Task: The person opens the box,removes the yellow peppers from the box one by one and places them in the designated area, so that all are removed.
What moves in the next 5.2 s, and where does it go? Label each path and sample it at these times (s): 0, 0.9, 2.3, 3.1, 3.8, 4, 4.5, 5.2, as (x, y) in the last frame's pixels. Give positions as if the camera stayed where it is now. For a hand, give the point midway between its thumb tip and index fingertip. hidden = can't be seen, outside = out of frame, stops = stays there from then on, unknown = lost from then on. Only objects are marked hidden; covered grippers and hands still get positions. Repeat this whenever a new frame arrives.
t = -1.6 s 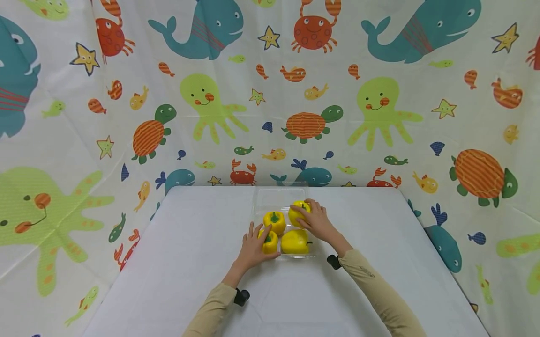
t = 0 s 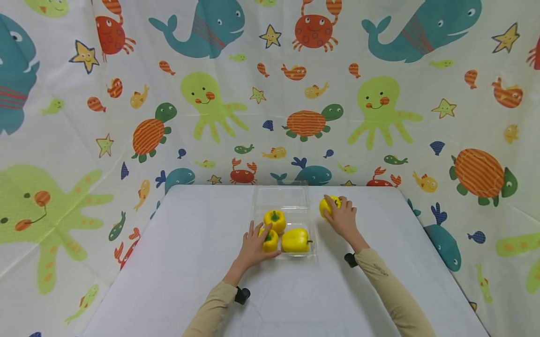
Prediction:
right hand: (320, 203) (327, 200) (327, 207) (327, 206) (324, 206) (322, 206) (312, 211) (300, 222)

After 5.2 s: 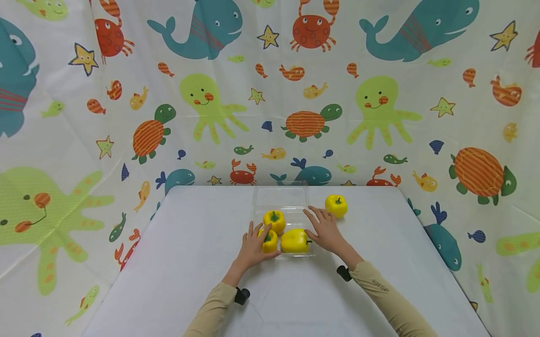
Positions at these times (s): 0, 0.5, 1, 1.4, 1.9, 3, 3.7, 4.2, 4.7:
right hand: (300, 221) (292, 231) (290, 239) (289, 241) (288, 245) (290, 240) (289, 240) (289, 239) (290, 235)

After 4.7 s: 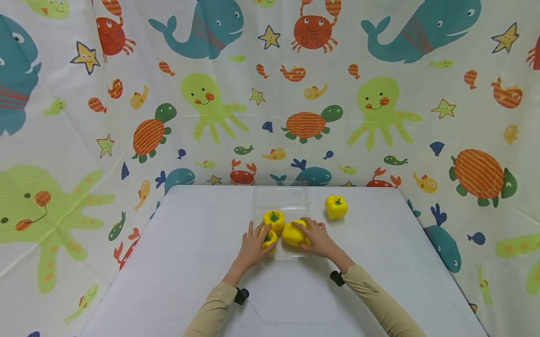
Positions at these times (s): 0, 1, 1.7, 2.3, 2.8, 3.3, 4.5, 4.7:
yellow bell pepper: (295, 233) (299, 231) (306, 230) (311, 228) (316, 226) (322, 225) (342, 221) (347, 219)
right hand: (290, 236) (292, 232) (297, 229) (304, 227) (308, 226) (315, 223) (336, 219) (341, 216)

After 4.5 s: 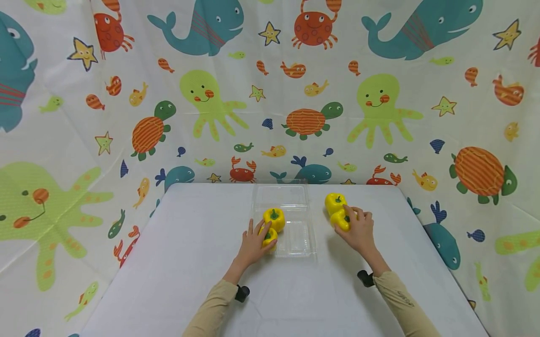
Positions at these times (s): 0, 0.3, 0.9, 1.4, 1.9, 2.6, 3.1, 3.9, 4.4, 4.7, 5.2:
yellow bell pepper: (342, 219) (347, 217) (358, 212) (361, 209) (363, 208) (360, 207) stops
right hand: (336, 217) (341, 214) (353, 208) (357, 204) (358, 201) (352, 201) stops

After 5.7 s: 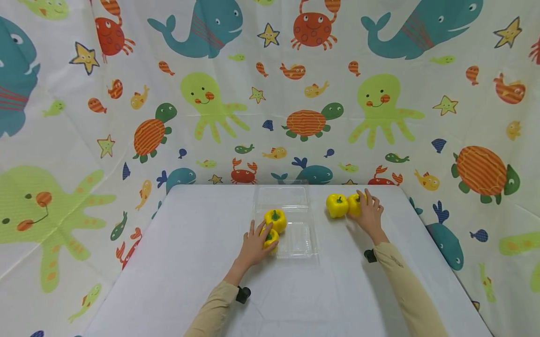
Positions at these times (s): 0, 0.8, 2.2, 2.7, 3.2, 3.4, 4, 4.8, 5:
left hand: (270, 234) (266, 238) (257, 241) stops
right hand: (350, 203) (330, 209) (290, 233) (279, 238) (270, 240) (266, 240) (262, 239) (255, 240) (254, 240)

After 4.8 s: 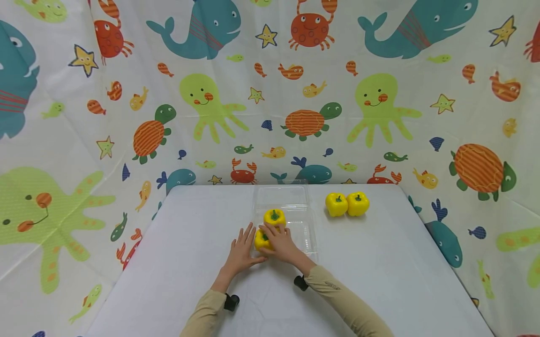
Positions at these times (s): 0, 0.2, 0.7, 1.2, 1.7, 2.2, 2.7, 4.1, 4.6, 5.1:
yellow bell pepper: (265, 240) (265, 240) (265, 239) (265, 239) (266, 238) (267, 236) (270, 236) (290, 236) (298, 235) (310, 231)
right hand: (254, 239) (253, 239) (253, 240) (254, 241) (254, 240) (255, 238) (259, 237) (279, 237) (288, 235) (301, 229)

